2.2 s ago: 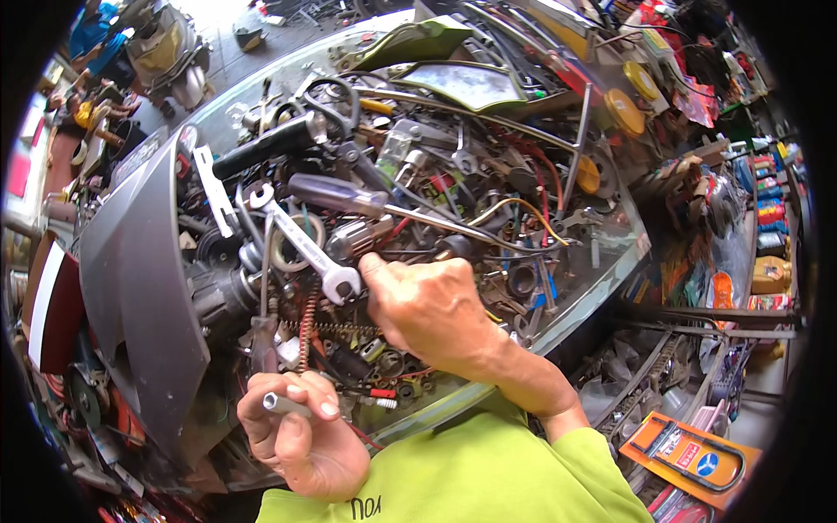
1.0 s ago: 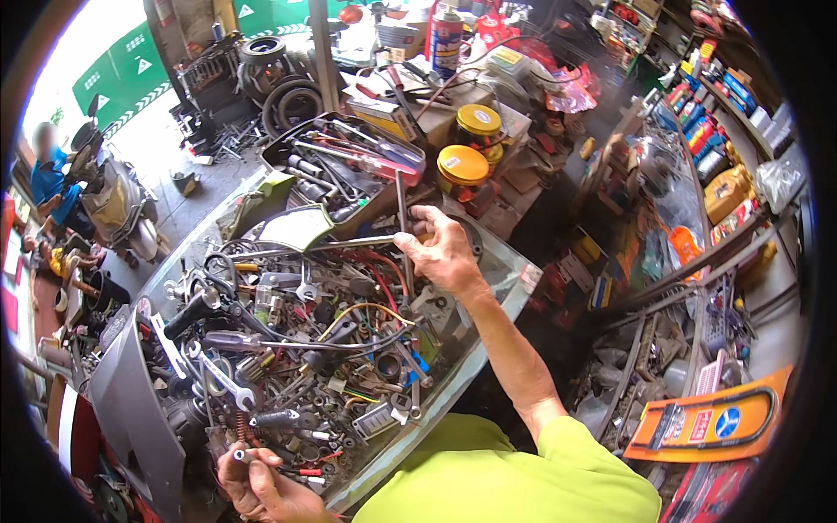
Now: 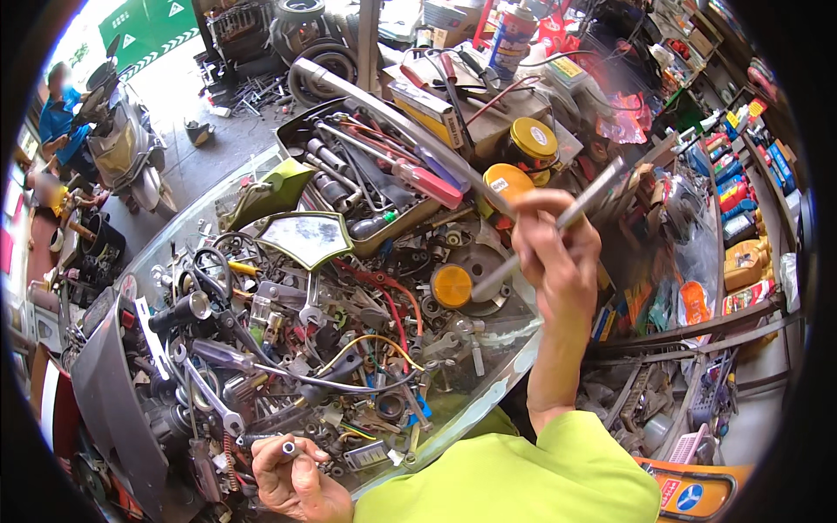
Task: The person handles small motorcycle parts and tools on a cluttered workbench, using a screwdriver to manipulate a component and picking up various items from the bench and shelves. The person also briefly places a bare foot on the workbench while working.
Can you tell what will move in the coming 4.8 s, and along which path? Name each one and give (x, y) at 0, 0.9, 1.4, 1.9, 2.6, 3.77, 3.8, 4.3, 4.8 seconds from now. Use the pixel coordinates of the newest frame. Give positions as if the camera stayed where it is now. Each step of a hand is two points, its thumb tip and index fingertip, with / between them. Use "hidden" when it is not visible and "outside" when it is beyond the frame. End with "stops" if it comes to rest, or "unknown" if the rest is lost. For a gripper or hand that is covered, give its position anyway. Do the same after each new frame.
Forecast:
small metal tube: (290, 448) (316, 417) (315, 418) (371, 433) (384, 425) (312, 462) (312, 460) (317, 452) (335, 437)
T-handle socket wrench: (438, 150) (437, 142) (434, 140) (426, 137) stops
small clear plastic bag: hidden hidden hidden hidden (366, 305) (398, 249) (399, 249) (412, 237) (417, 242)
left hand: (302, 451)/(292, 439) (323, 427)/(318, 407) (323, 428)/(319, 409) (375, 431)/(376, 414) (386, 436)/(380, 419) (323, 469)/(318, 453) (324, 467)/(319, 451) (323, 456)/(319, 442) (344, 443)/(334, 431)
right hand: (527, 216)/(516, 203) (487, 174)/(486, 169) (494, 174)/(502, 163) (409, 277)/(405, 256) (382, 314)/(377, 291) (417, 253)/(420, 243) (421, 249)/(425, 239) (428, 236)/(439, 230) (411, 324)/(406, 315)

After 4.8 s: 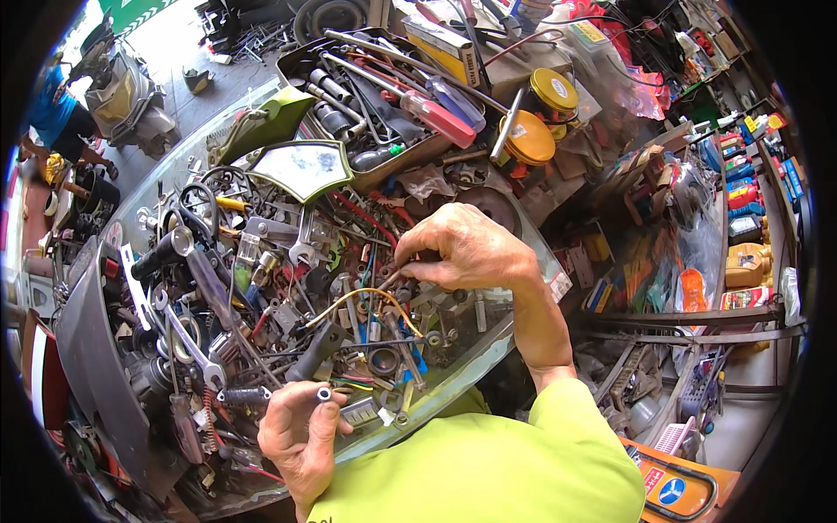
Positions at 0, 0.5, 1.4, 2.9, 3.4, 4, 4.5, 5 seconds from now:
small metal tube: (323, 395) (329, 371) (325, 411) (296, 455) (301, 473) (341, 436) (310, 410) (277, 400)
rusty metal rod: (392, 278) (406, 211) (415, 211) (415, 211) (415, 211) (415, 211) (415, 211) hidden
left hand: (332, 402)/(322, 388) (335, 379)/(323, 366) (335, 419)/(320, 407) (297, 458)/(299, 453) (299, 475)/(304, 469) (347, 445)/(336, 430) (315, 418)/(302, 410) (283, 406)/(272, 403)
right hand: (411, 271)/(406, 261) (426, 207)/(433, 197) (407, 384)/(411, 368) (395, 423)/(410, 414) (390, 385)/(399, 381) (380, 379)/(390, 371) (303, 320)/(303, 293) (293, 344)/(287, 340)

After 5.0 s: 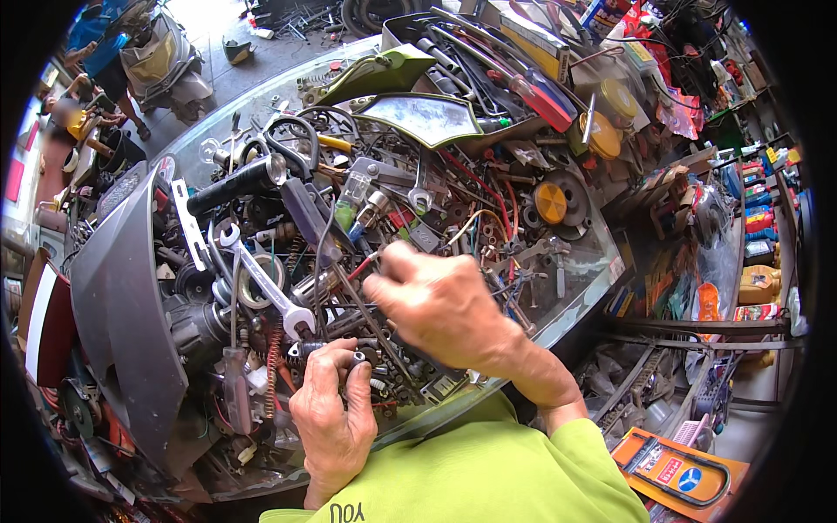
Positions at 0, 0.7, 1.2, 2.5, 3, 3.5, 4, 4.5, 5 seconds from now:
small metal tube: (358, 357) (365, 359) (379, 371) (453, 431) (462, 433) (461, 442) (448, 438) (450, 431) (450, 430)
large silver combination wrench: (264, 281) (264, 281) (264, 281) (264, 281) (264, 281) (253, 250) (375, 98) (435, 111) (480, 124)
metal shaft with hex end: hidden (395, 306) (420, 247) (402, 300) hidden hidden hidden hidden hidden
left hand: (364, 364)/(351, 360) (374, 366)/(359, 361) (388, 378)/(372, 371) (448, 440)/(452, 429) (459, 446)/(457, 431) (459, 457)/(457, 439) (445, 449)/(445, 434) stops
right hand: (389, 293)/(386, 287) (407, 321)/(403, 289) (428, 235)/(409, 226) (422, 300)/(434, 289) (404, 335)/(397, 321) (280, 308)/(270, 270) (398, 144)/(397, 122) (479, 88)/(488, 65) (340, 305)/(316, 251)

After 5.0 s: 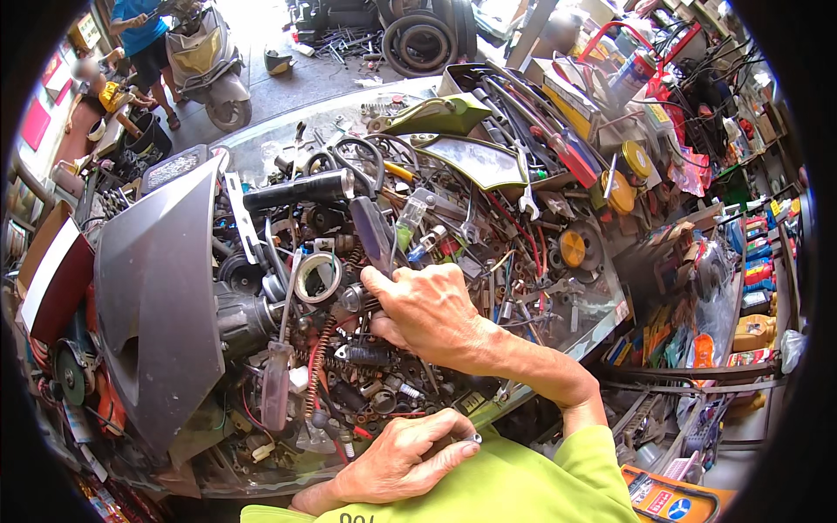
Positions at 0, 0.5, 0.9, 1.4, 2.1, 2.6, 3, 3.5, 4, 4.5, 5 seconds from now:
long purple-handled screwdriver: (382, 261) (441, 217) (431, 226) (422, 245) stops
metal drill chuck: (358, 298) (477, 232) (466, 250) stops
roll of tape: (318, 277) (318, 277) (318, 277) (318, 277) (318, 277) (318, 277) (318, 277) (318, 277) (308, 284) (276, 316) (331, 335)
black ribbed footpeg: (365, 354) (365, 354) (365, 354) (371, 357) (422, 298) (414, 372) (401, 371) (374, 362) hidden hidden hidden
long coil spring: (318, 366) (318, 366) (318, 366) (318, 366) (318, 366) (318, 366) (318, 366) (318, 366) (298, 376) (272, 389) (313, 399)
red wire with terminal: (393, 297) (393, 297) (393, 297) (393, 297) (393, 297) (393, 297) (393, 297) (393, 297) (322, 352) (321, 366) (320, 382)
right hand: (380, 318)/(365, 266) (455, 255)/(460, 221) (470, 273)/(475, 224) (388, 375)/(384, 345) (435, 310)/(435, 283) (437, 373)/(422, 351) (424, 379)/(412, 353) (368, 321)/(342, 266) (345, 313)/(325, 284) (319, 340)/(289, 292) (398, 330)/(365, 295)

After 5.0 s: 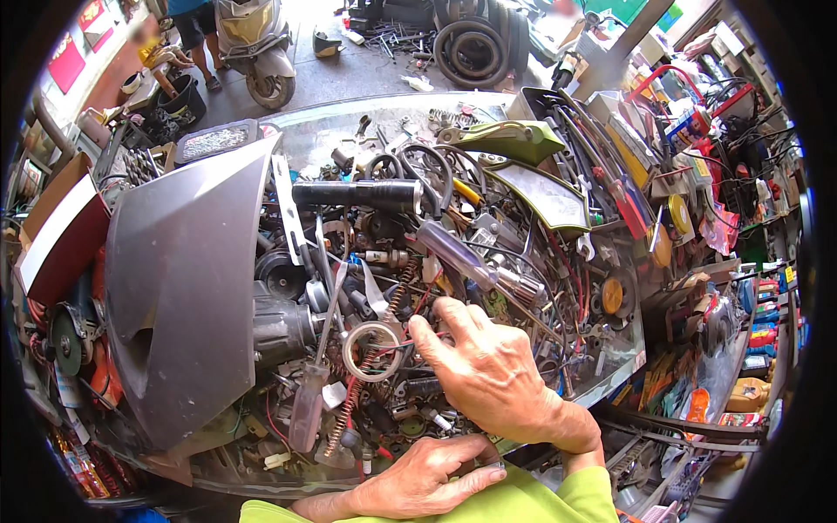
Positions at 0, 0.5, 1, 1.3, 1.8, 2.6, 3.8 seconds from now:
small metal tube: (500, 465) (498, 464) (499, 463) (498, 459) (498, 486) stops
roll of tape: (373, 352) (381, 346) (419, 356) (383, 349) (413, 377) (441, 381) hidden
long coil spring: (344, 416) (362, 422) (414, 431) hidden hidden hidden hidden
red wire with terminal: (353, 399) (367, 389) (379, 390) (397, 398) stops
left hand: (497, 472)/(490, 464) (499, 472)/(493, 465) (498, 468)/(494, 460) (502, 464)/(498, 457) (499, 492)/(494, 482) (501, 491)/(494, 479) (502, 492)/(494, 475)
right hand: (442, 356)/(417, 317) (415, 375)/(396, 320) (444, 387)/(450, 347) (390, 389)/(394, 327) (418, 408)/(397, 348) (413, 390)/(441, 363) (405, 355)/(414, 333)

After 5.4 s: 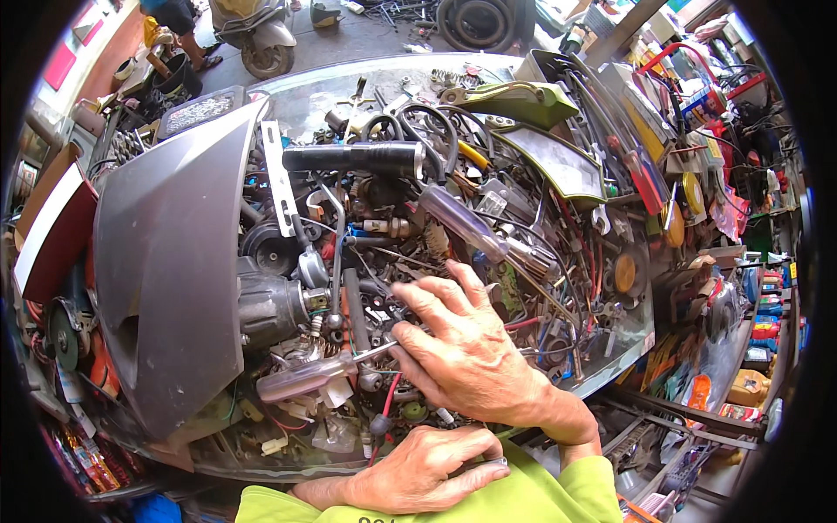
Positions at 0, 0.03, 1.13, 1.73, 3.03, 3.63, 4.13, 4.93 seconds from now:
small metal tube: (502, 462) (503, 461) (497, 461) (491, 458) (487, 460) (487, 462) (481, 457) (487, 458)
long purple-handled screwdriver: (496, 247) (496, 247) (496, 247) (438, 258) (376, 291) stops
metal drill chuck: (531, 259) (531, 259) (531, 259) (471, 270) (419, 300) stops
small clear bottle with green contents: hidden hidden hidden (484, 212) (491, 243) (633, 166) (651, 180) (640, 186)
left hand: (503, 470)/(494, 459) (504, 469)/(495, 459) (497, 466)/(496, 459) (488, 462)/(485, 460) stops
right hand: (399, 356)/(404, 330) (397, 357)/(400, 327) (428, 332)/(445, 283) (471, 299)/(488, 251) (502, 245)/(501, 223) (639, 216)/(618, 197) (654, 203)/(643, 194) (561, 201)/(572, 186)

